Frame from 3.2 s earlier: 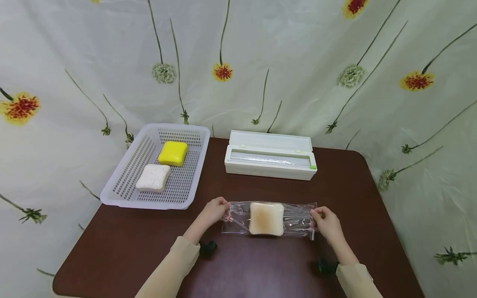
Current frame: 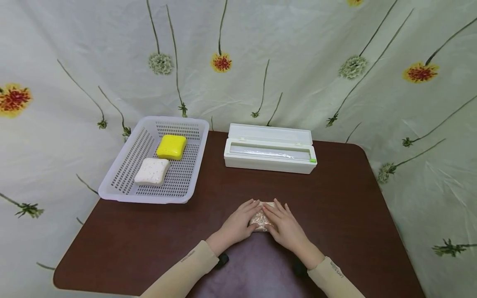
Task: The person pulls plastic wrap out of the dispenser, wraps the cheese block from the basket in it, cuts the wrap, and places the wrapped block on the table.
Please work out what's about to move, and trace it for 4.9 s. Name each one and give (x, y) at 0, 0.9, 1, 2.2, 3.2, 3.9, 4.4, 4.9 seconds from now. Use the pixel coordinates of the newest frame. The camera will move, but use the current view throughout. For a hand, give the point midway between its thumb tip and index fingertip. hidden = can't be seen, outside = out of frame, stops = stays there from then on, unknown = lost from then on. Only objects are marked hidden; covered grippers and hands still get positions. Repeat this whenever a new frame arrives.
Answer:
white toast-like block in plastic wrap: (262, 217) (268, 212) (268, 208) (296, 208) (334, 190) (334, 190) (338, 192) (338, 192)
left hand: (250, 215) (248, 211) (248, 208) (257, 206) (243, 211) (239, 206) (227, 168) (223, 152)
right hand: (255, 216) (268, 212) (269, 209) (294, 208) (334, 190) (333, 186) (306, 164) (299, 157)

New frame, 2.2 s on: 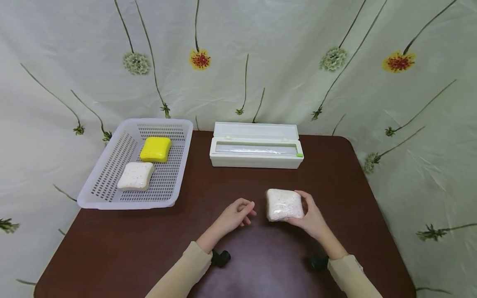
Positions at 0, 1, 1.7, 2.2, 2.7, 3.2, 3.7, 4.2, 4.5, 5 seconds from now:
white toast-like block in plastic wrap: (284, 204) (322, 183) (321, 184) (326, 185) stops
clear plastic wrap sheet: hidden hidden hidden hidden (255, 152) (257, 153) (257, 152) (257, 150) (258, 148) (260, 133)
left hand: (244, 205) (230, 211) (226, 206) (213, 168) (208, 152) (213, 149) (211, 147) (210, 140) (210, 134) (206, 111)
right hand: (282, 204) (321, 184) (320, 180) (292, 160) (286, 153) (281, 151) (282, 151) (284, 144) (289, 138) (297, 115)

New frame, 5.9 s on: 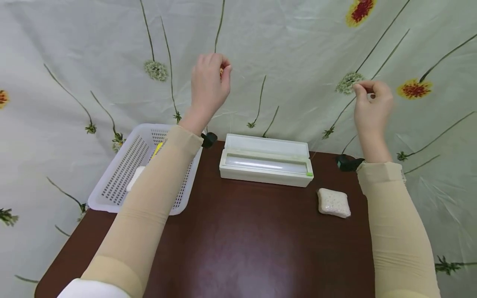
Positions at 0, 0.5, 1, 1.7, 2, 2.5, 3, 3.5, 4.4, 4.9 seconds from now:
yellow cheese block: (159, 150) (159, 150) (159, 150) (159, 150) (159, 150) (159, 150) (159, 150) (159, 150) (159, 150) (164, 163)
clear plastic wrap sheet: (280, 123) (282, 147) (275, 222) (267, 233) (266, 232) (265, 230) (266, 231) stops
left hand: (219, 68) (209, 113) (205, 254) (211, 287) (211, 287) (210, 288) (209, 294) (199, 257) (138, 145) (148, 152)
right hand: (345, 84) (359, 133) (342, 268) (308, 292) (306, 290) (304, 288) outside (300, 289) (297, 283) (298, 281)

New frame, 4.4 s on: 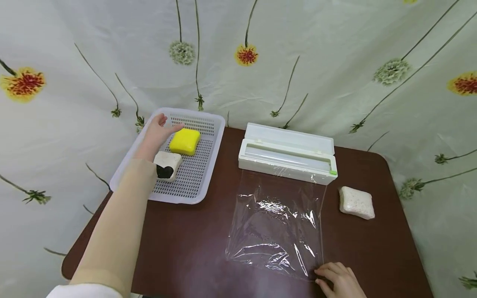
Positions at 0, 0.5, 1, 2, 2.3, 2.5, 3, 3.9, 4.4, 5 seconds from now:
yellow cheese block: (185, 142) (187, 139) (188, 138) (182, 119) (187, 115) (199, 119) (238, 144) (284, 203) (283, 213) (283, 221)
left hand: (163, 118) (171, 128) (178, 139) (169, 121) (173, 116) (184, 119) (222, 144) (268, 199) (269, 210) (270, 218)
right hand: (305, 277) (307, 275) (307, 276) (310, 272) (310, 264) (313, 258) (316, 235) (288, 202) (281, 213) (281, 221)

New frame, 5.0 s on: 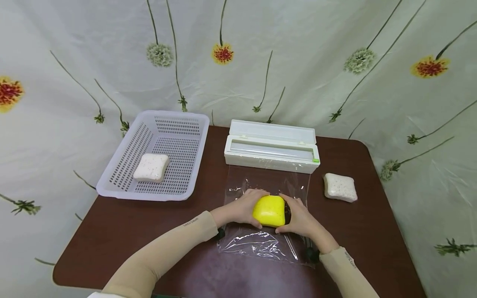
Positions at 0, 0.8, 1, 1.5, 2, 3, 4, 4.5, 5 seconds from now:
clear plastic wrap sheet: (268, 215) (268, 215) (268, 215) (268, 215) (268, 215) (267, 210) (268, 204) stops
left hand: (257, 209) (251, 211) (237, 217) (220, 245) (215, 251) (213, 246) (219, 205) (219, 211) (219, 211)
right hand: (268, 212) (271, 216) (283, 227) (292, 252) (298, 262) (305, 255) (304, 219) (295, 218) (295, 219)

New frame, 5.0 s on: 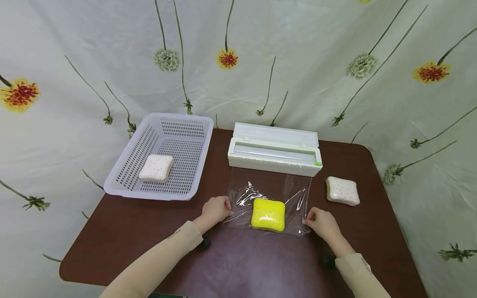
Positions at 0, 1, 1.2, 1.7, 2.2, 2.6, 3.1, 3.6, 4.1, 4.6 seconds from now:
yellow cheese block: (268, 215) (268, 215) (268, 215) (268, 215) (269, 212) (272, 199) (271, 188) (270, 181) stops
clear plastic wrap sheet: (268, 204) (268, 204) (268, 204) (268, 205) (270, 200) (271, 192) (271, 186) (271, 181) stops
left hand: (222, 211) (221, 223) (220, 224) (218, 221) (222, 212) (224, 194) (227, 174) (227, 165) (228, 162) (224, 162)
right hand: (297, 221) (293, 234) (293, 235) (295, 233) (300, 224) (303, 206) (302, 184) (299, 175) stops

